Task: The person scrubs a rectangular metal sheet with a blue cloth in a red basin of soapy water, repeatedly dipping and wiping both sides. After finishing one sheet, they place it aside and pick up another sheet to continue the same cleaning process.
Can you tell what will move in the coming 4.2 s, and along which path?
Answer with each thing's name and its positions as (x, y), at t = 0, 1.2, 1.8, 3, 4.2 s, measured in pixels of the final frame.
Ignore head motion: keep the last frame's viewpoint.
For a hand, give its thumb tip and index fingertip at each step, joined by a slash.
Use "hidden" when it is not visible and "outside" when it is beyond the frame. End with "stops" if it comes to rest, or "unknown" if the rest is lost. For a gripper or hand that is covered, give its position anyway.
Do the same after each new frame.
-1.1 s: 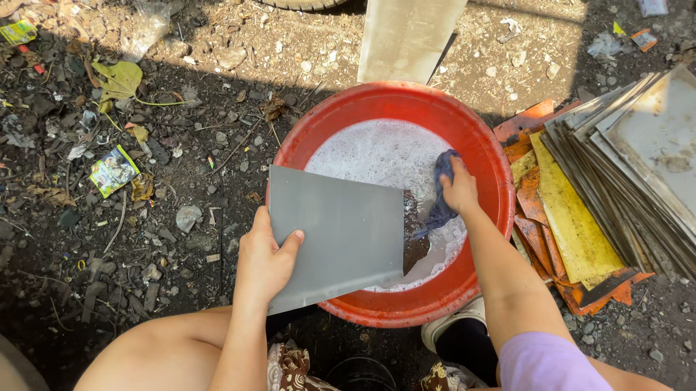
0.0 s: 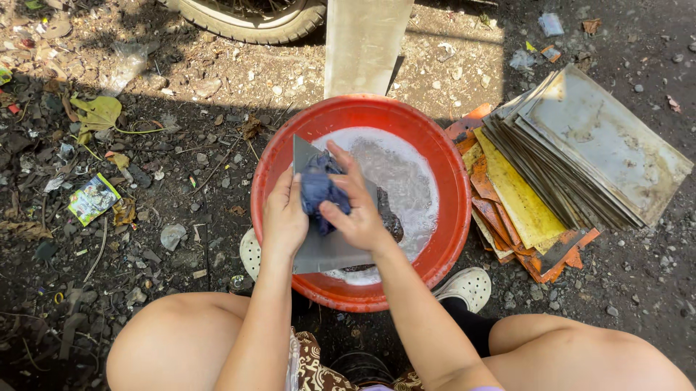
gray rectangular metal sheet: (329, 217) (317, 221) (318, 219) (355, 217) (329, 230)
blue cloth: (322, 192) (370, 192) (327, 197) (408, 192) (409, 226)
left hand: (299, 176)/(301, 163) (276, 196)/(268, 178) (278, 195)/(268, 173) (331, 206)/(329, 184) (287, 222)/(257, 177)
right hand: (325, 204)/(322, 179) (368, 200)/(376, 193) (325, 204)/(334, 181) (420, 177)/(414, 179) (422, 217)/(417, 210)

